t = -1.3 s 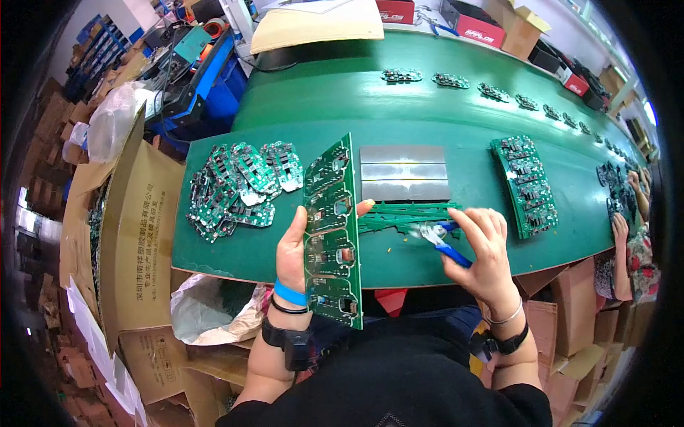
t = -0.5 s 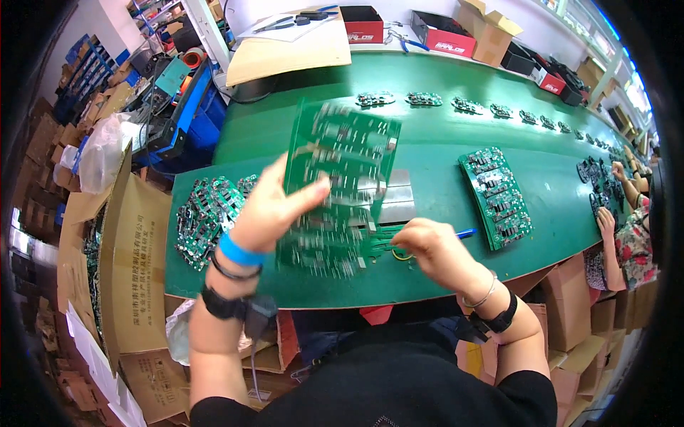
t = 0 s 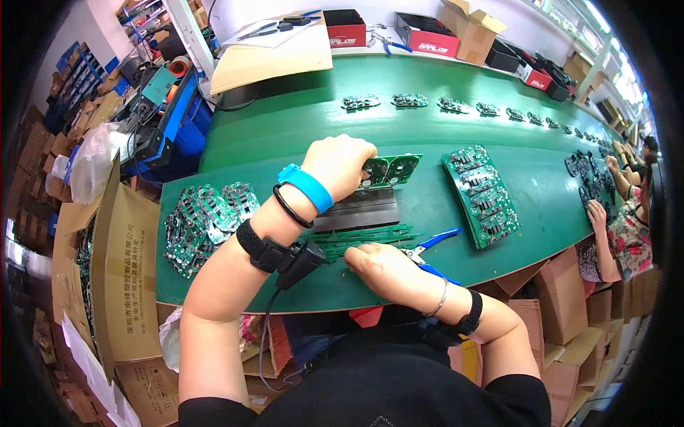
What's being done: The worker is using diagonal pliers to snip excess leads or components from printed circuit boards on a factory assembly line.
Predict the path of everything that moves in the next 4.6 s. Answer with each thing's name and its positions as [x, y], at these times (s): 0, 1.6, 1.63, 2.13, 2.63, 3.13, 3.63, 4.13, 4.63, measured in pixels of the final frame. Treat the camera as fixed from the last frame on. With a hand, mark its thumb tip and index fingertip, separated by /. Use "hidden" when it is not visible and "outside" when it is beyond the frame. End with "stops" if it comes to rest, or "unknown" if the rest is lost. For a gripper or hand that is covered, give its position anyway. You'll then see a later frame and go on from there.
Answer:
green four-board circuit panel: [363, 174] [318, 165] [314, 163] [316, 209] [349, 182] [346, 176] hidden hidden hidden
small green circuit board: hidden hidden hidden hidden hidden hidden hidden [318, 224] [269, 195]
left hand: [365, 174]/[365, 160] [317, 146]/[315, 139] [314, 145]/[313, 138] [336, 162]/[347, 164] [340, 184]/[342, 173] [337, 168]/[335, 163] [288, 128]/[288, 129] [321, 171]/[329, 157] [249, 154]/[256, 144]
right hand: [357, 268]/[353, 264] [416, 231]/[420, 226] [416, 231]/[419, 223] [370, 197]/[366, 184] [372, 171]/[378, 164] [364, 162]/[372, 155] [362, 131]/[364, 130] [290, 156]/[297, 142] [354, 194]/[354, 188]

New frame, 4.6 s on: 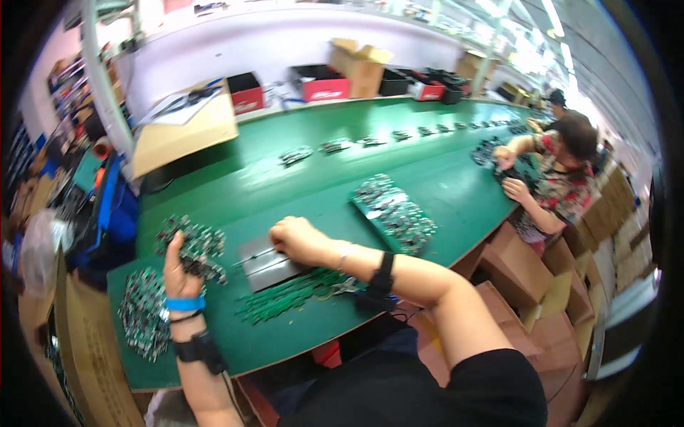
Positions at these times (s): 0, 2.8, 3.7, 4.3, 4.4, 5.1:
small green circuit board: [203, 269] [212, 278] [230, 280] [228, 285] [229, 295] [246, 281]
left hand: [176, 234]/[180, 223] [181, 239]/[193, 234] [205, 246]/[211, 243] [197, 249]/[209, 246] [207, 250]/[218, 245] [217, 237]/[228, 223]
right hand: [278, 250]/[277, 245] [607, 253]/[601, 239] [480, 323]/[475, 318] [480, 343]/[473, 341] [478, 356]/[471, 355] [237, 233]/[239, 220]

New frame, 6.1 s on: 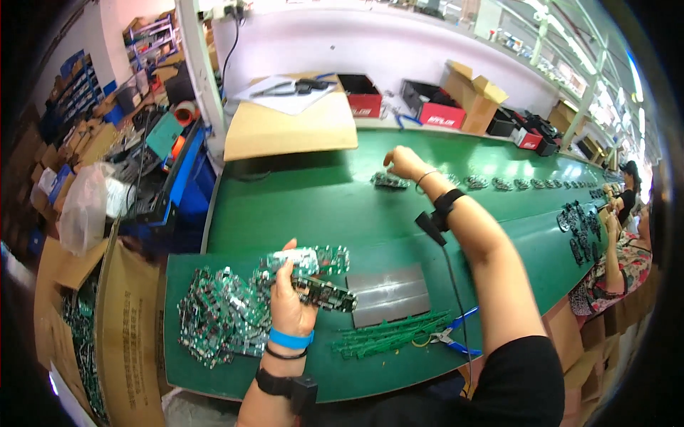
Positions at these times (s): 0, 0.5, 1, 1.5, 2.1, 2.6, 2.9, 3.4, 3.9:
green four-board circuit panel: [500, 270] [500, 270] [500, 270] [500, 270] [500, 270] [500, 270] [500, 270] [493, 268] [495, 291]
small green circuit board: [390, 180] [390, 180] [391, 178] [391, 178] [391, 178] [403, 177] [429, 185] stops
small green circuit board: [321, 259] [332, 175] [352, 182] stops
small green circuit board: [289, 263] [273, 259] [282, 261] [290, 182] [295, 187] stops
small green circuit board: [324, 294] [318, 289] [319, 296] [287, 297] [287, 297] [287, 297] [287, 297] hidden hidden
left hand: [288, 256]/[296, 238] [269, 255]/[277, 236] [267, 254]/[282, 236] [277, 258]/[275, 256] [276, 263]/[267, 259] [269, 278]/[266, 265] [265, 275]/[263, 262] [295, 259]/[287, 249] [373, 296]/[378, 278]
right hand: [386, 172]/[383, 168] [344, 176]/[337, 166] [294, 254]/[291, 246] [302, 175]/[299, 173] [315, 189]/[318, 173] [392, 181]/[394, 165] [425, 183]/[418, 158] [479, 291]/[503, 241] [487, 315]/[485, 263]

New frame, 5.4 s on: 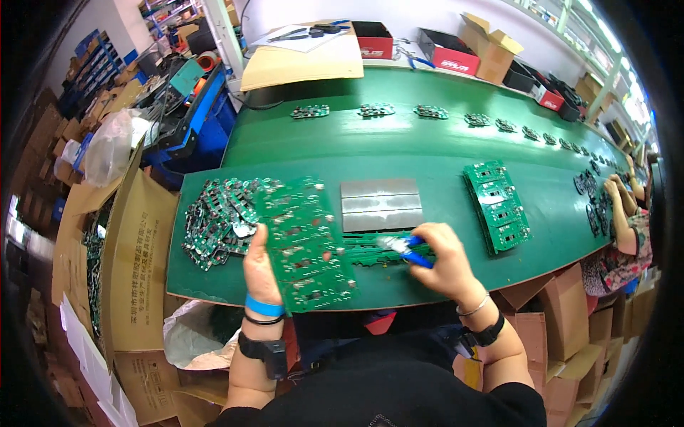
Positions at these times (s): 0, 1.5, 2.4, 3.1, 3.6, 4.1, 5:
blue-handled diagonal pliers: [406, 249] hidden [399, 224] [420, 219] [395, 240] [388, 243] [384, 240]
green four-board circuit panel: [306, 246] [358, 258] [358, 256] [339, 258] [326, 260] [339, 246] [338, 244]
left hand: [263, 222]/[309, 210] [333, 240]/[353, 223] [337, 241]/[357, 224] [300, 235]/[344, 227] [283, 232]/[332, 216] [297, 224]/[349, 219] [298, 222]/[345, 216]

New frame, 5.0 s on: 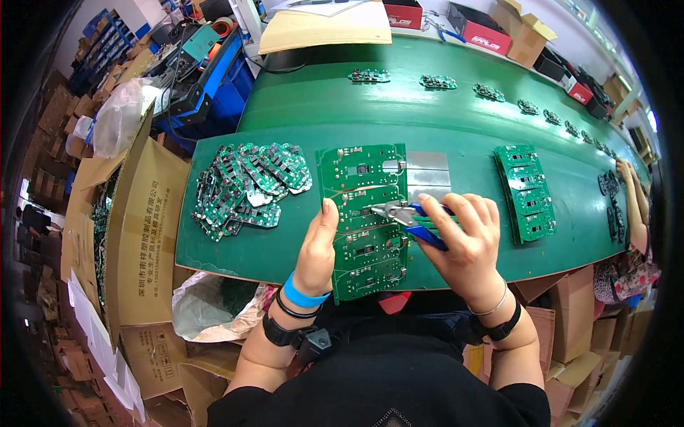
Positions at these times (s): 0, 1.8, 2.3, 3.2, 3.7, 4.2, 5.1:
blue-handled diagonal pliers: [415, 220] [396, 236] [422, 211] [441, 212] [444, 207] [446, 202] [402, 256]
green four-board circuit panel: [364, 221] [351, 205] [345, 226] [345, 212] [353, 225] [350, 216] hidden
left hand: [322, 195]/[373, 190] [306, 175]/[355, 168] [299, 195]/[352, 181] [293, 181]/[351, 167] [308, 190]/[367, 183] [298, 183]/[358, 172] unknown
right hand: [429, 239]/[428, 198] [417, 255]/[412, 212] [428, 228]/[435, 195] [441, 232]/[454, 192] unknown

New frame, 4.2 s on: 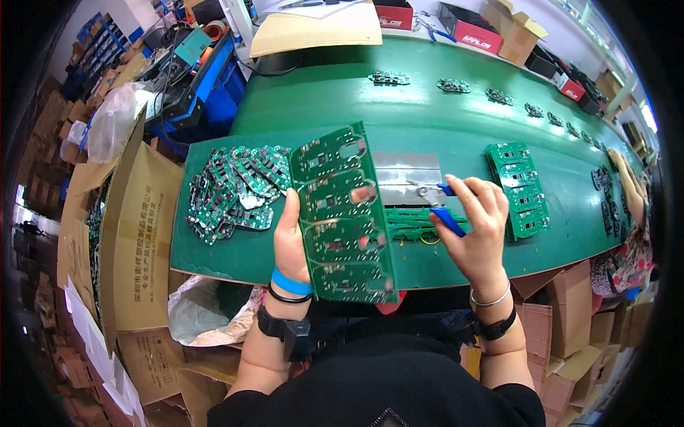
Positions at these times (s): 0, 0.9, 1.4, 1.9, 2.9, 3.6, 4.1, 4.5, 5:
blue-handled diagonal pliers: [439, 202] [395, 256] [396, 255] [394, 254] [441, 256] [486, 227] stops
green four-board circuit panel: [343, 217] hidden hidden [338, 193] [330, 230] [374, 242] [403, 146] stops
right hand: [441, 217]/[452, 180] [416, 272]/[408, 233] [417, 271]/[408, 230] [419, 271]/[407, 230] [450, 271]/[455, 236] [428, 234]/[421, 225] [412, 240]/[412, 236] [399, 242]/[403, 235] [450, 141]/[452, 123]

